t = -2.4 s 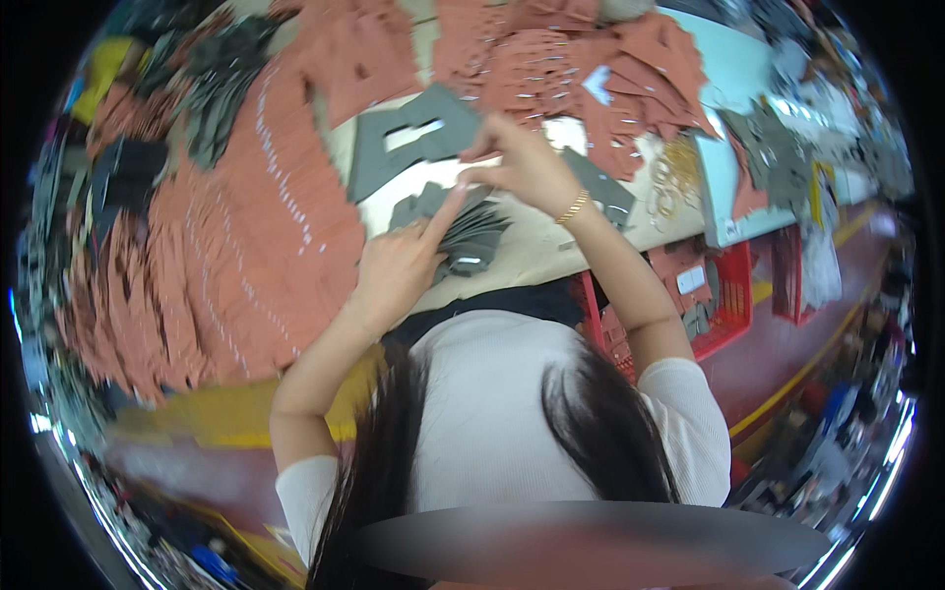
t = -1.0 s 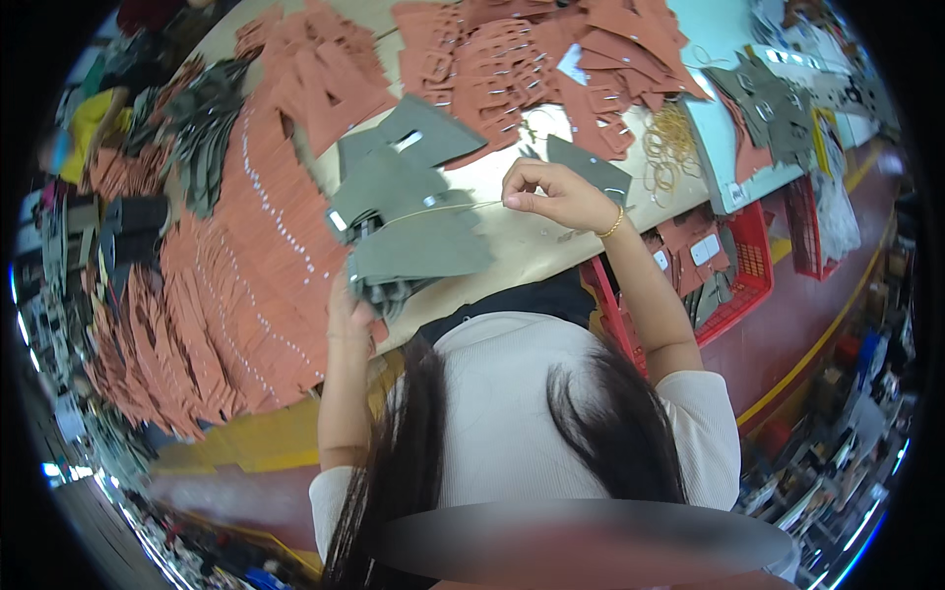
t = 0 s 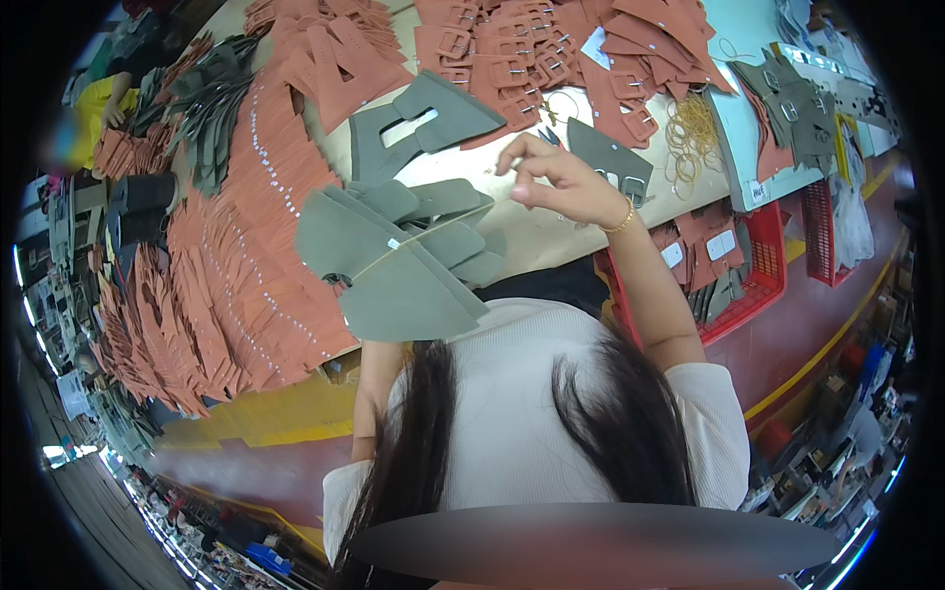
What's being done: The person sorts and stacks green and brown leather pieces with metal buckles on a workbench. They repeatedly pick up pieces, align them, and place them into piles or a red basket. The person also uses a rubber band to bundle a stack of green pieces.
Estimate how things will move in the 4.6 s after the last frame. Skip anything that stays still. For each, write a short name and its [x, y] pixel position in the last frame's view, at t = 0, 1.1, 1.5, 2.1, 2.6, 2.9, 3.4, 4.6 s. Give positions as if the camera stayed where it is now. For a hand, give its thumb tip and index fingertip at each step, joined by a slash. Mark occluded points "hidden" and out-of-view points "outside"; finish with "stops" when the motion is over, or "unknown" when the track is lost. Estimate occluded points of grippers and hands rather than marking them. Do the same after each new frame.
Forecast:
bundle of green leather pieces: [399, 258] [480, 136] [618, 177] [660, 317] [659, 319] [669, 316] hidden hidden
yellow rubber band: [421, 235] [494, 110] hidden hidden hidden hidden hidden hidden
green leather piece with two buckles: [610, 159] [610, 159] [610, 159] [610, 159] [610, 159] [610, 159] [603, 162] [466, 209]
left hand: [365, 262]/[384, 245] [470, 199]/[458, 160] [567, 232]/[563, 194] [555, 263]/[552, 232] [560, 278]/[559, 249] [554, 276]/[553, 251] [491, 239]/[486, 218] [426, 230]/[460, 211]
right hand: [509, 202]/[517, 203] [505, 236]/[521, 163] [622, 253]/[634, 204] [649, 341]/[664, 329] [669, 326]/[687, 324] [692, 221]/[699, 213] [628, 170]/[637, 157] [510, 178]/[478, 183]

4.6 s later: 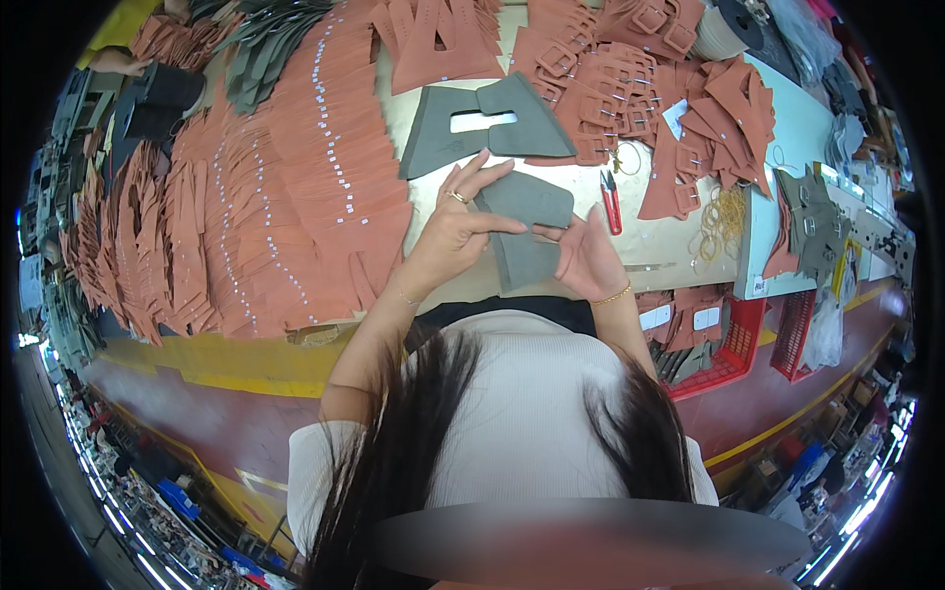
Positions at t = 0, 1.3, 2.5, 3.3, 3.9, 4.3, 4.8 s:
green leather piece with two buckles: [524, 224] [530, 118] [524, 200] [507, 192] [518, 197] stops
green leather piece with two straps: [434, 133] [434, 133] [431, 249] [438, 248] [438, 249] [438, 246] [446, 242]
green leather piece with two straps: [527, 121] [527, 121] [688, 265] [539, 187] hidden hidden hidden
left hand: [475, 230]/[518, 225] [516, 104]/[521, 104] [477, 181]/[495, 184] [471, 174]/[487, 186] [484, 184]/[494, 172] [504, 183]/[496, 182] [509, 185]/[506, 182]
right hand: [574, 210]/[537, 202] [587, 211]/[571, 204] [752, 252]/[714, 222] [508, 307]/[498, 276] [542, 205]/[550, 205] [537, 207]/[545, 212] [540, 218]/[545, 213]

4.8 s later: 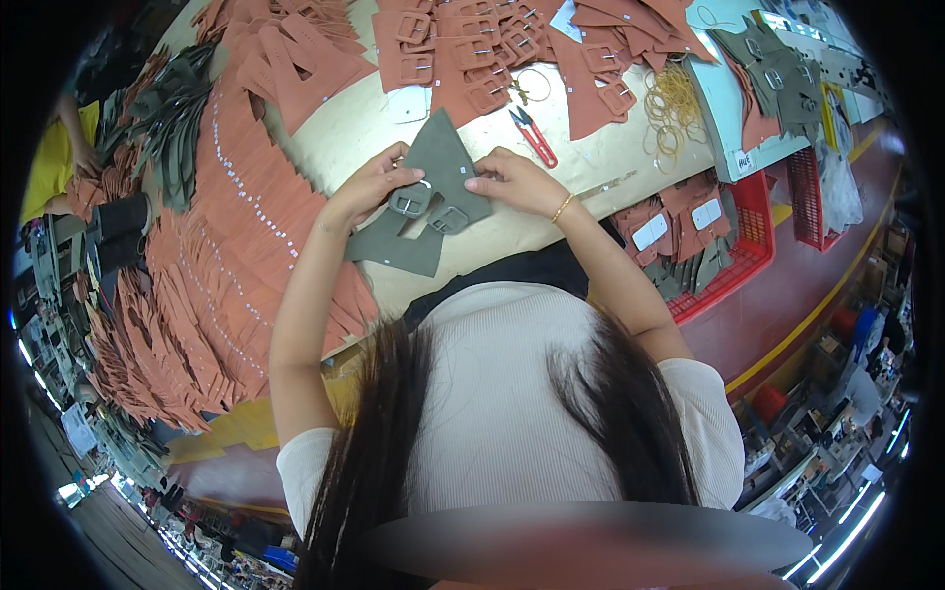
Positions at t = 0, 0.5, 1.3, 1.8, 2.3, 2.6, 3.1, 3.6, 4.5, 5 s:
green leather piece with two buckles: [440, 173] [435, 172] [428, 168] [427, 166] [425, 168] [423, 166] [415, 163] [417, 180] [381, 232] [382, 228]
green leather piece with two straps: [396, 243] [398, 244] [392, 244] [396, 243] [399, 246] [397, 244] [398, 243] [418, 215] [448, 175] [444, 177]
left hand: [422, 167]/[421, 165] [411, 148]/[420, 152] [406, 139]/[407, 161] [426, 161]/[420, 150] [430, 172]/[417, 152] [423, 166]/[411, 149] [409, 161]/[402, 150] [373, 193]/[379, 168] [379, 234]/[382, 229] [376, 234]/[378, 223]
right hand: [470, 184]/[478, 176] [461, 175]/[463, 171] [461, 189]/[455, 170] [459, 187]/[455, 171] [454, 188]/[455, 172] [459, 205]/[455, 181] [452, 194]/[450, 179] [473, 141]/[464, 135] [765, 105]/[763, 104] [756, 77]/[754, 93]

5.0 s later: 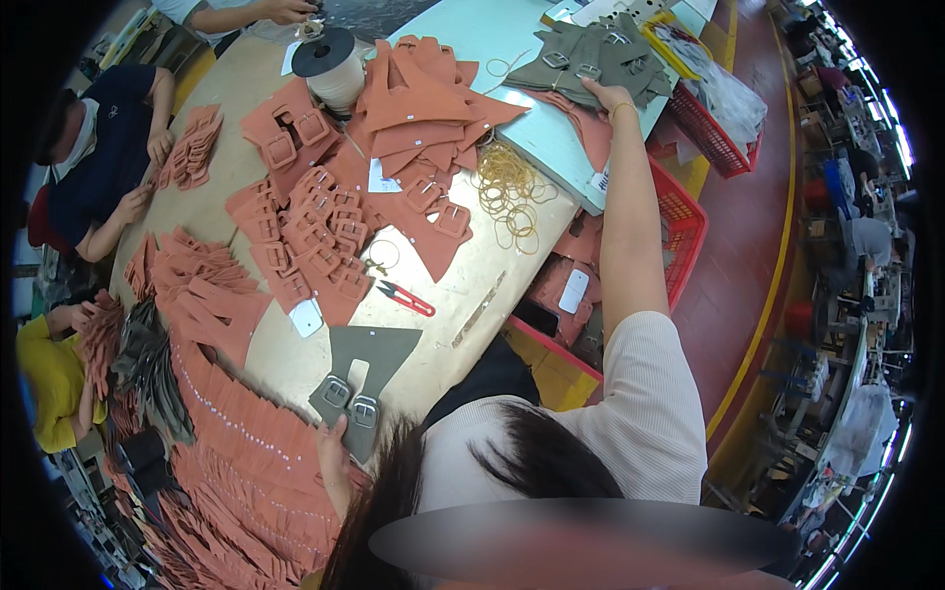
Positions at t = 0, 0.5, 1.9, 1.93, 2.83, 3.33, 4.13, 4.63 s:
green leather piece with two buckles: [347, 409] [349, 405] [363, 425] stops
green leather piece with two straps: [374, 348] [376, 344] [354, 401] [354, 401] hidden hidden hidden hidden
banded bundle of green buckled pieces: [573, 62] [545, 35] [301, 381] [299, 382] [278, 371] [272, 399] [281, 398] [284, 400]
left hand: [343, 417]/[342, 407] [342, 413]/[344, 405] [268, 384]/[286, 343] [266, 386]/[284, 343] [218, 398]/[287, 368] [232, 447]/[301, 381] [240, 454]/[311, 383] [241, 466]/[312, 386]
right hand: [582, 80]/[592, 95] [590, 62]/[595, 53] [340, 315]/[326, 275] [339, 318]/[324, 275] [303, 310]/[293, 310] [328, 294]/[302, 297] [342, 291]/[308, 287] [343, 289]/[309, 287]

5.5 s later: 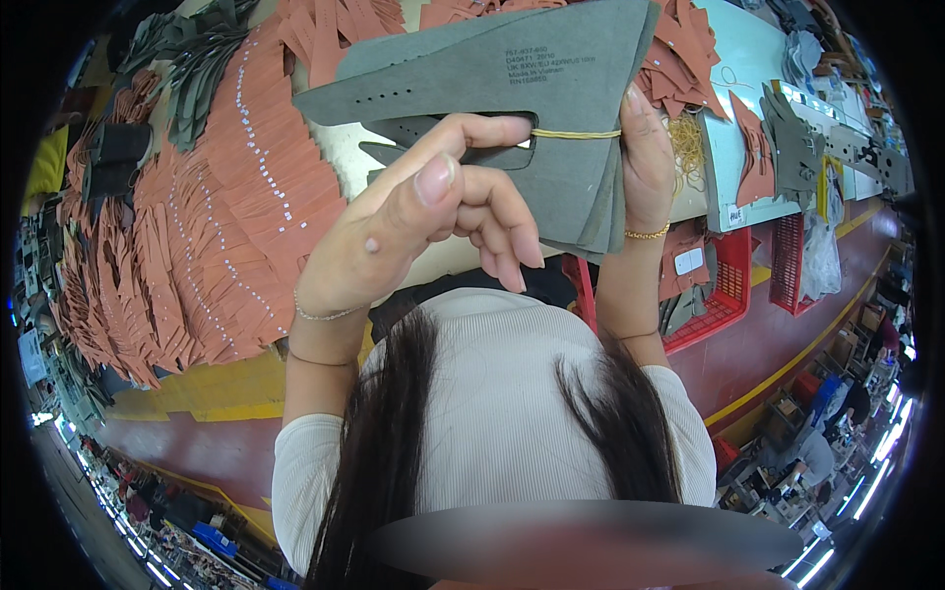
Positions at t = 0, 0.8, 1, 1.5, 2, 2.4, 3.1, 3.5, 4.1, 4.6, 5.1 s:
banded bundle of green buckled pieces: [529, 106] [527, 109] [526, 110] [524, 113] [522, 109] [529, 108] [730, 44] stops
green leather piece with two straps: hidden hidden hidden hidden hidden hidden hidden [770, 171] [770, 159] [831, 168] [670, 90]
left hand: [433, 135]/[518, 141] [418, 137]/[511, 140] [413, 130]/[507, 135] [418, 149]/[508, 150] [395, 139]/[495, 138] [489, 153]/[508, 141] [539, 244]/[556, 232] [533, 247]/[553, 236] [534, 246]/[553, 234] [539, 246]/[558, 234] [545, 258]/[566, 241]
right hand: [639, 93]/[585, 63] [636, 97]/[582, 60] [634, 97]/[581, 62] [632, 101]/[577, 66] [633, 105]/[581, 70] [579, 123]/[576, 89] [752, 100]/[755, 96] [783, 188]/[778, 200] [774, 168]/[782, 187] [818, 170]/[823, 181] [719, 116]/[719, 93]

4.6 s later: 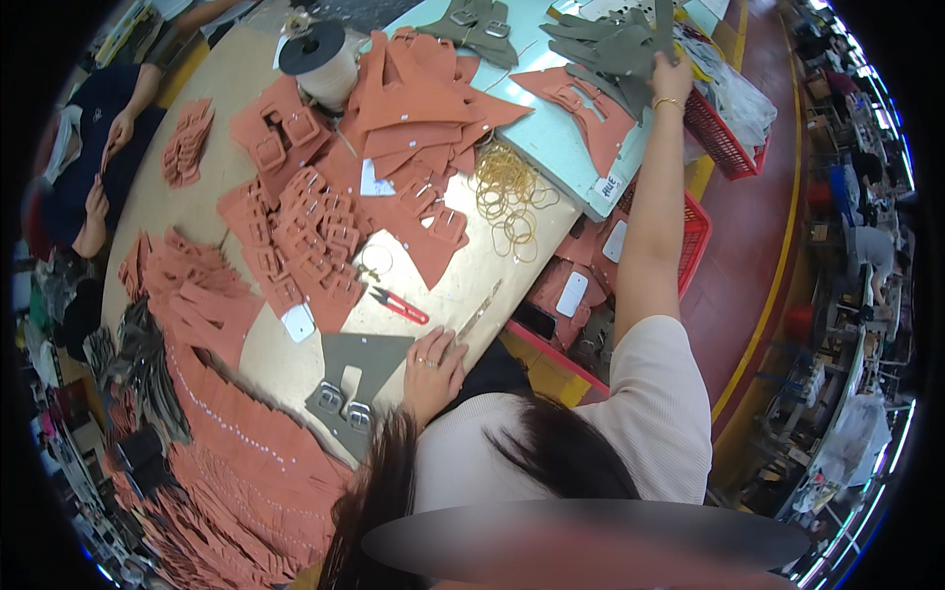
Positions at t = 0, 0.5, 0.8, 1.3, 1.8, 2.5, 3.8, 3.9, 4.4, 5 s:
green leather piece with two straps: [663, 32] [415, 190] [369, 343] stops
green leather piece with two buckles: hidden hidden hidden [632, 55] [632, 52] [319, 329] [264, 404] [264, 393] [288, 346] [287, 347]
green leather piece with two buckles: hidden hidden hidden [640, 64] [641, 59] [378, 345] [347, 302] [353, 295] [356, 290] [363, 296]
left hand: [458, 364]/[464, 347] [470, 370]/[473, 348] [457, 385]/[465, 363] [457, 379]/[463, 361] [455, 377]/[463, 363] [331, 337]/[344, 305] [222, 400]/[235, 375] [222, 389]/[238, 364] [247, 350]/[259, 343] [246, 350]/[259, 343]
right hand: [655, 49]/[670, 51] [469, 167]/[456, 137] [408, 283]/[398, 255] [634, 86]/[646, 90] [665, 52]/[665, 49] [410, 359]/[408, 345] [374, 280]/[362, 270] [380, 272]/[371, 265] [377, 268]/[374, 262] [375, 276]/[376, 266]

